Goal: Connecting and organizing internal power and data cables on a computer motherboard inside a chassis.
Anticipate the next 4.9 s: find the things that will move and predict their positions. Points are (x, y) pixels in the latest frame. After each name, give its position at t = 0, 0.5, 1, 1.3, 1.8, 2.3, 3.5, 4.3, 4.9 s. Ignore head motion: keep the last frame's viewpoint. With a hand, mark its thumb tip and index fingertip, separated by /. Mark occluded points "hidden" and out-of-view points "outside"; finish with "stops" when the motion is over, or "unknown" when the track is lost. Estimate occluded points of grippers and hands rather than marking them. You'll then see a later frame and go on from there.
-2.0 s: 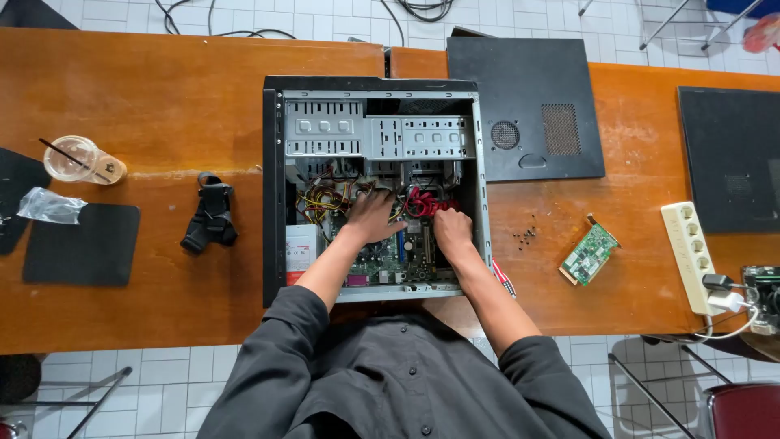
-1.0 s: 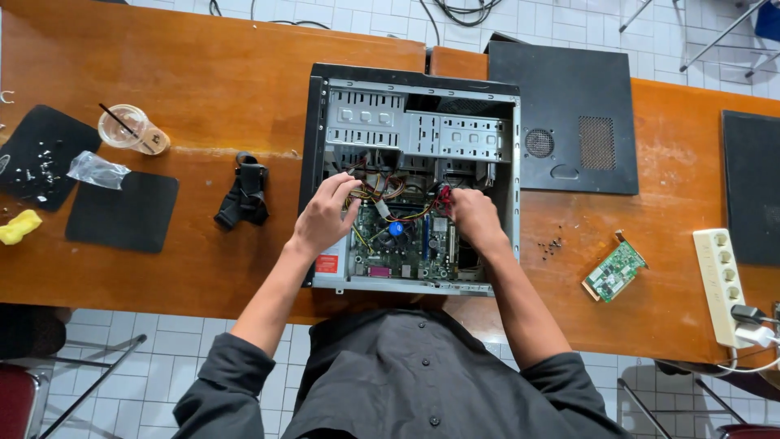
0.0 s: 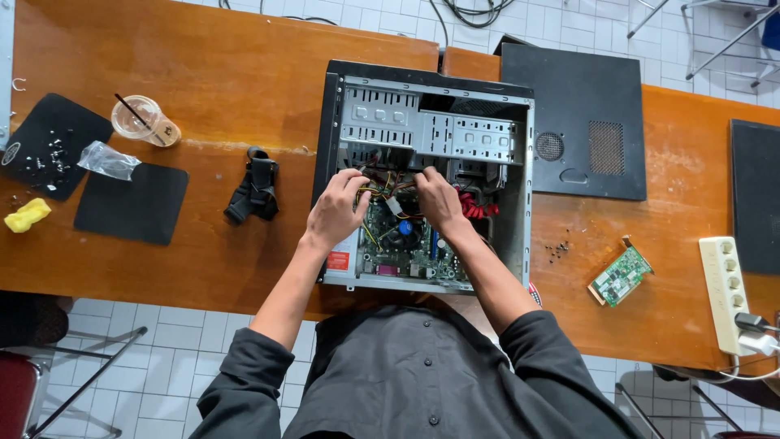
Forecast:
left hand: (368, 193)/(368, 182) (368, 193)/(368, 183) (369, 193)/(368, 182) (369, 193)/(368, 183) (369, 194)/(368, 182) (369, 194)/(369, 183) (380, 198)/(377, 186) (421, 199)/(419, 193) (420, 201)/(421, 196)
right hand: (421, 186)/(419, 183) (431, 197)/(427, 188) (424, 203)/(422, 191) (423, 206)/(424, 201) (426, 200)/(424, 185) (426, 197)/(426, 199) (427, 196)/(424, 198) (511, 253)/(532, 242) (509, 253)/(532, 240)

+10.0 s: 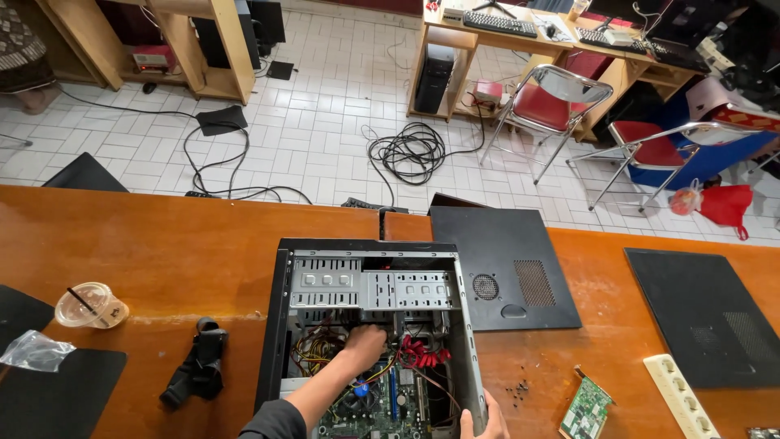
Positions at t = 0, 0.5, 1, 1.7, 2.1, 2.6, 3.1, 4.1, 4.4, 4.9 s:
thin multicolored cable with black connector: (438, 387) (438, 387) (438, 387) (438, 387) (438, 387) (438, 387) (438, 387) (438, 387) (438, 387) (432, 372)
left hand: (380, 346)/(375, 350) (381, 350)/(375, 351) (383, 350)/(375, 350) (375, 352)/(380, 348) (363, 349)/(376, 348) (376, 368)/(382, 340) (359, 403)/(362, 377) (360, 401)/(358, 394) stops
right hand: (466, 411)/(483, 390) (468, 415)/(483, 393) (467, 411)/(483, 392) (468, 413)/(482, 391) (468, 412)/(482, 391) (468, 411)/(482, 392) (468, 413)/(482, 393) (466, 408)/(482, 388) (466, 413)/(487, 388) (441, 398)/(449, 381)

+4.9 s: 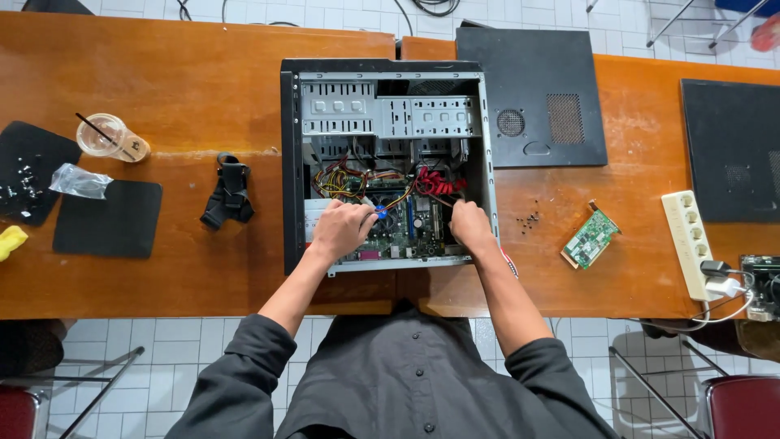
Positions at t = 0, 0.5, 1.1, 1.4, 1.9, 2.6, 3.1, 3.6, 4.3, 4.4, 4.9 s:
thin multicolored cable with black connector: (446, 202) (448, 193) (441, 199) (445, 222) (432, 225) (407, 212) (415, 215) (442, 198) (458, 183) (457, 183) (446, 205)
left hand: (376, 217)/(372, 216) (376, 218)/(373, 214) (375, 217)/(371, 214) (409, 235)/(415, 220) (408, 224)/(413, 216) (407, 215)/(409, 211) (410, 217)/(411, 215) (414, 222)/(414, 217) (414, 237)/(412, 233) (414, 237)/(412, 233) (391, 224)/(393, 217)
right hand: (453, 224)/(462, 211) (452, 197)/(454, 198) (444, 203)/(444, 207) (455, 189)/(443, 195) (446, 203)/(459, 180) (411, 219)/(411, 216) (417, 221)/(415, 216) (447, 197)/(444, 194) (462, 181)/(461, 169) (461, 183)/(458, 170) (451, 200)/(446, 199)

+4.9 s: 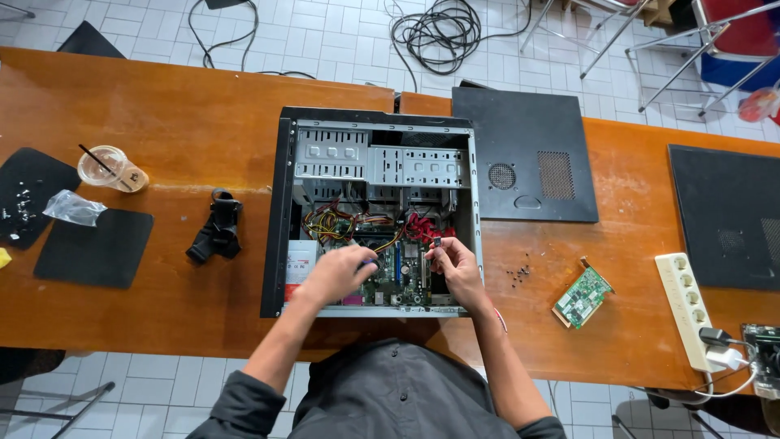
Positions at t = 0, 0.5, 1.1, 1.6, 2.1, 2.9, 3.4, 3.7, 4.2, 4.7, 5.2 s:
thin multicolored cable with black connector: (430, 252) (429, 260) (436, 255) (437, 255) (459, 253) (414, 267) (423, 272) (456, 253) (453, 257) stops
left hand: (373, 268)/(377, 261) (341, 241)/(343, 238) (318, 225)/(325, 224) (317, 226)/(324, 219) stops
right hand: (435, 248)/(430, 247) (431, 255)/(426, 260) (440, 252)/(435, 245) (440, 253)/(437, 242) (427, 272)/(427, 270) (418, 263)/(411, 277) (423, 277)/(419, 270) (445, 290)/(449, 287) (442, 297)/(445, 291) stops

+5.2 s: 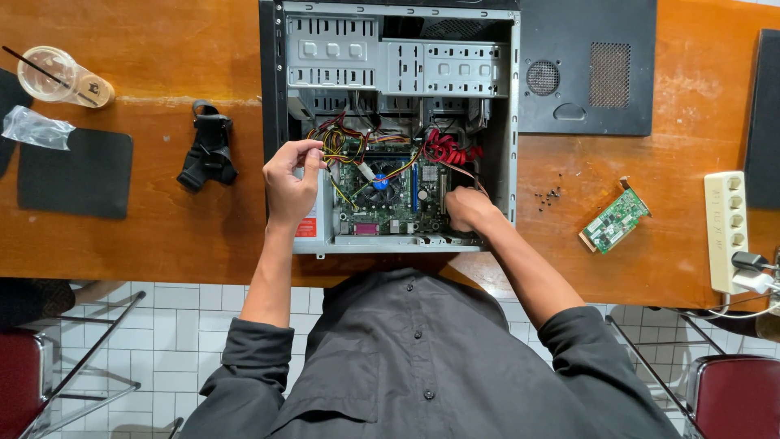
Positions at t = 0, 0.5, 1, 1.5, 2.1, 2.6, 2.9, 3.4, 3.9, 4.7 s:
thin multicolored cable with black connector: (474, 179) (471, 183) (466, 181) (445, 206) (423, 219) (469, 205) (472, 199) (469, 193) (448, 197) (457, 193)
left hand: (313, 149)/(323, 145) (313, 148)/(323, 145) (311, 148)/(321, 146) (318, 150)/(325, 147) (335, 154)/(341, 150) (469, 209)/(460, 198) (480, 213)/(472, 211) (468, 198)/(467, 201) (434, 198)/(441, 199) (439, 200)/(446, 180)
right hand: (460, 220)/(462, 216) (451, 214)/(455, 218) (443, 213)/(445, 214) (462, 219)/(464, 206) (432, 257)/(432, 236) (479, 248)/(475, 244) (474, 246)/(471, 243) (472, 242)/(470, 242) (462, 222)/(460, 211) (465, 196)/(465, 188)

